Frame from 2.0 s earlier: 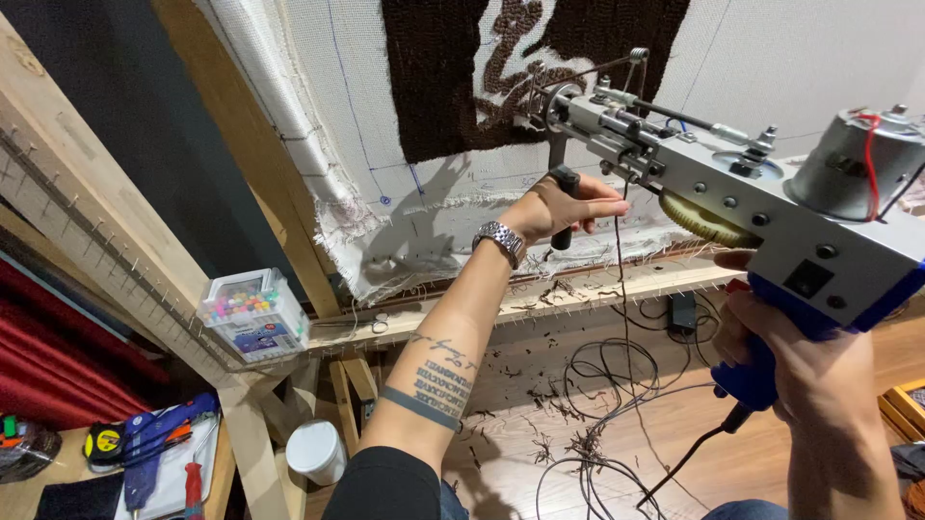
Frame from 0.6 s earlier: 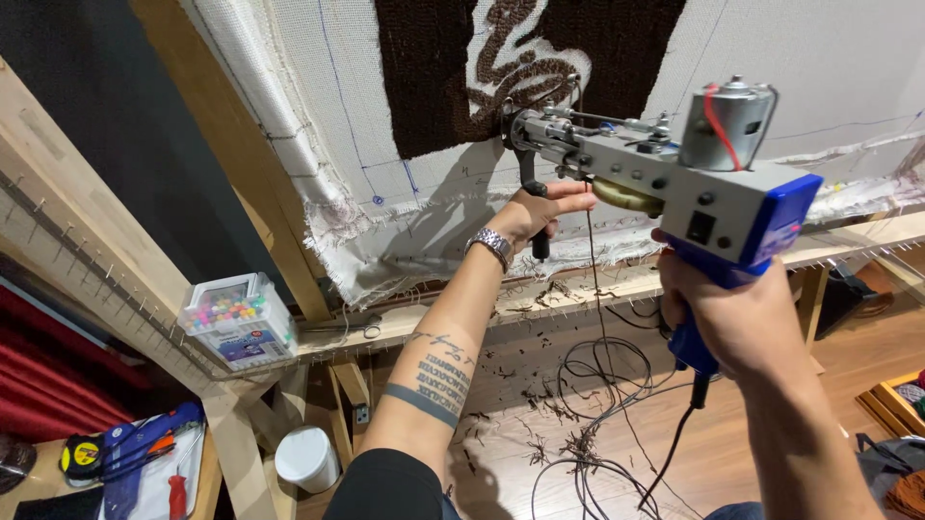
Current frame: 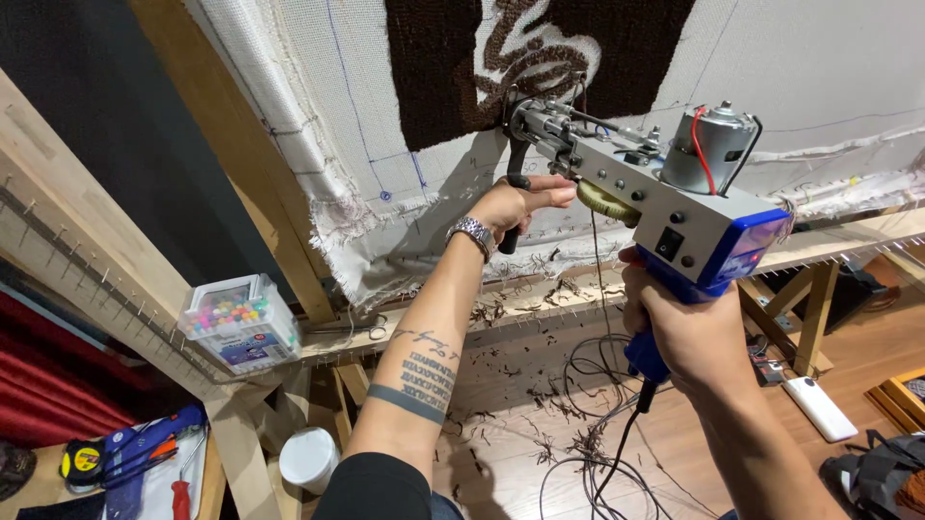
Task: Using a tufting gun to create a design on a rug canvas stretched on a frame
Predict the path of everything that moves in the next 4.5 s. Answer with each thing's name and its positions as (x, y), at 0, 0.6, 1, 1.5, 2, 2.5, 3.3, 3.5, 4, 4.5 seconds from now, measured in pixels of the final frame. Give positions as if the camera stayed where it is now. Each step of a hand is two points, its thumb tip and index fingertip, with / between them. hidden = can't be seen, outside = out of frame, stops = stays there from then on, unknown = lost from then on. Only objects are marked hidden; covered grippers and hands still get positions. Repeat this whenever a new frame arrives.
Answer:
blue and silver tufting gun: (653, 199) (669, 186) (741, 220) (828, 224) (786, 220) (754, 204) (694, 189) (701, 171) (662, 180) (702, 190)
brown yarn strand: (594, 231) (623, 235) (646, 239) (660, 239) (629, 255) (607, 253) (623, 231) (619, 219) (615, 229) (656, 224)
left hand: (575, 194)/(567, 181) (580, 173)/(579, 166) (617, 207)/(627, 203) (662, 202)/(668, 199) (639, 232)/(633, 234) (616, 236)/(610, 235) (601, 199)/(605, 185) (606, 189)/(604, 181) (582, 181)/(571, 169) (605, 181)/(608, 174)
right hand: (627, 279)/(623, 264) (641, 250)/(645, 241) (716, 286)/(710, 259) (802, 303)/(794, 264) (776, 306)/(764, 270) (745, 286)/(756, 279) (693, 259)/(706, 269) (686, 248)/(674, 235) (651, 251)/(644, 251) (682, 260)/(699, 252)

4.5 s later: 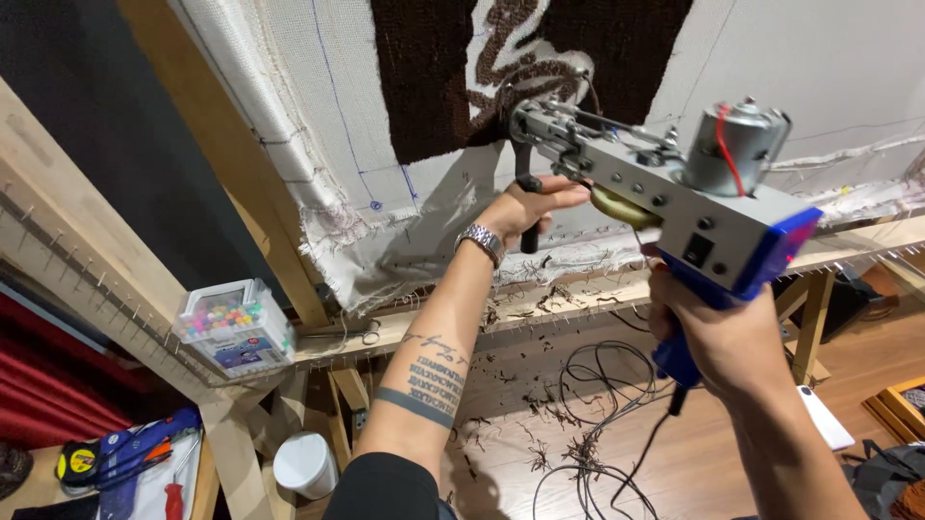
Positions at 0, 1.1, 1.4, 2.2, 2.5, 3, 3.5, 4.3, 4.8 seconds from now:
blue and silver tufting gun: (675, 207) (701, 252) (575, 257) (502, 337) (517, 327) (532, 318) (533, 296) (528, 261) (551, 260)
brown yarn strand: (636, 238) (638, 321) (528, 327) hidden hidden hidden (459, 339) (695, 450) (732, 281)
left hand: (584, 196)/(590, 188) (567, 288)/(579, 274) (486, 297)/(503, 294) (413, 324)/(411, 330) (422, 322)/(419, 315) (427, 308)/(428, 307) (426, 300)/(426, 298) (436, 296)/(425, 319) (451, 301)/(444, 310)
right hand: (650, 277)/(667, 270) (740, 330)/(700, 315) (733, 274)/(610, 304) (499, 129)/(505, 125) (518, 142)/(517, 142) (497, 149)/(509, 134) (498, 243)/(502, 239) outside (767, 246)/(749, 243)

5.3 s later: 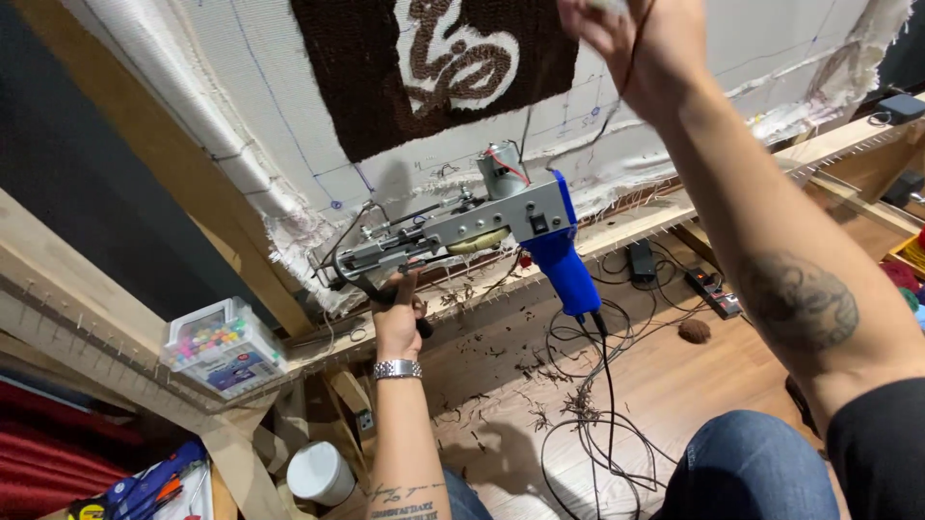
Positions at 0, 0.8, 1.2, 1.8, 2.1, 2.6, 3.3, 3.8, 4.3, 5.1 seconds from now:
blue and silver tufting gun: (500, 221) (544, 226) (565, 238) (567, 243) (569, 245) (573, 247) (602, 256) (632, 270) (622, 285) (615, 261)
brown yarn strand: (614, 108) (498, 280) (475, 313) (471, 328) (480, 322) (473, 327) (488, 323) (511, 318) (492, 324) (502, 305)
left hand: (412, 274)/(408, 281) (443, 265)/(442, 264) (458, 275)/(457, 276) (477, 297)/(476, 286) (474, 280)/(475, 280) (478, 289)/(479, 287) (498, 283)/(485, 277) (488, 314)/(486, 321) (500, 285)/(503, 294) (487, 293)/(490, 265)
right hand: outside/(585, 7) (584, 265)/(572, 265) (569, 277)/(582, 291) (576, 285)/(583, 297) (578, 282)/(586, 296) (579, 289)/(585, 302) (606, 311)/(607, 313) (623, 324)/(634, 330) (622, 333)/(612, 323) (632, 313)/(620, 323)

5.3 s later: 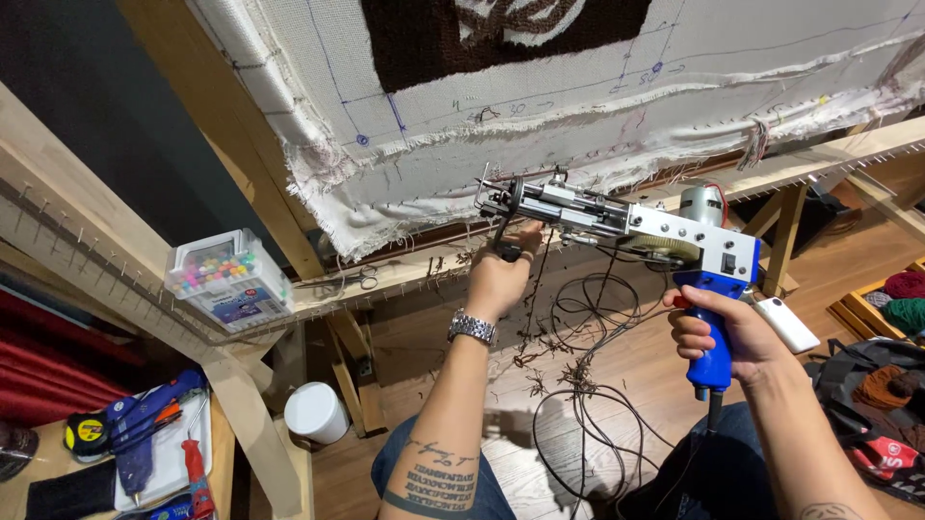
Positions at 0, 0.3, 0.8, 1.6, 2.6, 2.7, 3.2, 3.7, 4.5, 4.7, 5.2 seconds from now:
blue and silver tufting gun: (679, 234) (683, 238) (708, 247) (746, 109) (704, 91) (696, 89) (635, 103) (632, 93) (709, 90) (742, 93) (819, 92)
brown yarn strand: (541, 270) (546, 270) (552, 274) (587, 175) (572, 164) (569, 162) (542, 153) (536, 145) (572, 154) (575, 157) (600, 166)
left hand: (526, 258)/(532, 237) (535, 249)/(538, 228) (548, 257)/(549, 235) (588, 120)/(593, 113) (575, 105)/(570, 97) (572, 102)/(566, 96) (548, 96)/(550, 96) (525, 109)/(550, 93) (561, 120)/(582, 96) (589, 106)/(606, 104) (630, 114)/(631, 123)
right hand: (687, 292)/(673, 303) (688, 298)/(673, 307) (703, 312)/(700, 322) (733, 185)/(729, 179) (691, 160)/(698, 161) (682, 155)/(686, 156) (616, 161)/(631, 172) (603, 152)/(624, 159) (680, 168)/(676, 150) (716, 176)/(706, 153) (790, 183)/(767, 154)

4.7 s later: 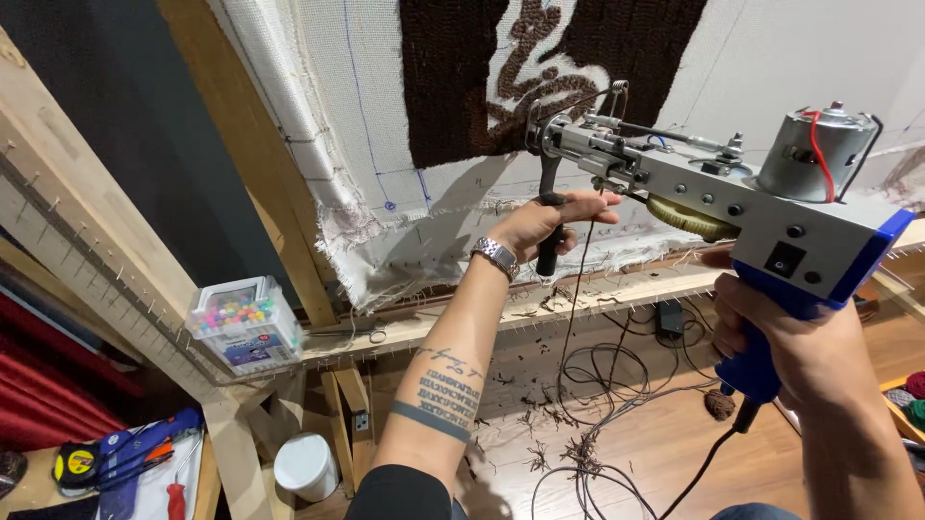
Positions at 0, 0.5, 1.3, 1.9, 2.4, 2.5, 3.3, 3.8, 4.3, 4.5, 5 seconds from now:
blue and silver tufting gun: (740, 209) (809, 219) (746, 201) (711, 196) (699, 213) (697, 213) (649, 203) (655, 192) (693, 203) (738, 217) (799, 225)
brown yarn strand: (587, 246) (610, 256) (590, 259) (584, 249) (575, 255) (576, 254) (556, 235) (564, 225) (567, 227) (596, 248) (609, 265)
left hand: (601, 204)/(618, 200) (639, 214)/(640, 221) (613, 230)/(612, 232) (606, 211)/(605, 214) (596, 214)/(600, 211) (596, 212)/(599, 210) (568, 200)/(570, 196) (567, 190)/(569, 186) (588, 195)/(595, 186) (609, 212)/(621, 203) (638, 244)/(633, 251)
right hand: (716, 284)/(707, 260) (784, 300)/(763, 269) (731, 278)/(720, 262) (694, 270)/(702, 256) (682, 286)/(681, 273) (680, 285)/(681, 272) (626, 267)/(634, 262) (632, 254)/(639, 254) (665, 265)/(664, 250) (716, 287)/(704, 261) (783, 306)/(756, 281)

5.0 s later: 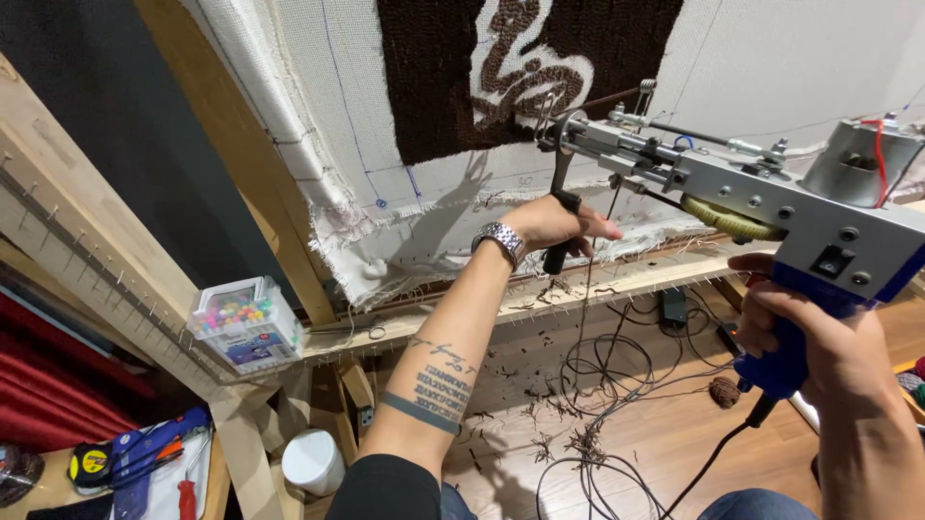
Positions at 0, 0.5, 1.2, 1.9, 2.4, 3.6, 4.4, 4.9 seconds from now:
blue and silver tufting gun: (773, 211) (729, 199) (703, 182) (736, 195) (719, 189) (619, 194) (636, 184) (740, 208)
brown yarn strand: (591, 257) (574, 254) (571, 244) (570, 251) (569, 249) (545, 230) (563, 218) (587, 244)
left hand: (618, 234)/(615, 242) (592, 214)/(602, 217) (590, 215)/(583, 221) (599, 219)/(599, 226) (594, 220)/(581, 225) (552, 188)/(553, 183) (552, 180)/(558, 169) (598, 207)/(611, 208)
right hand: (755, 292)/(731, 268) (711, 275)/(696, 253) (688, 255)/(676, 241) (718, 263)/(703, 248) (700, 258)/(685, 243) (601, 254)/(607, 240) (609, 244)/(611, 234) (713, 279)/(702, 255)

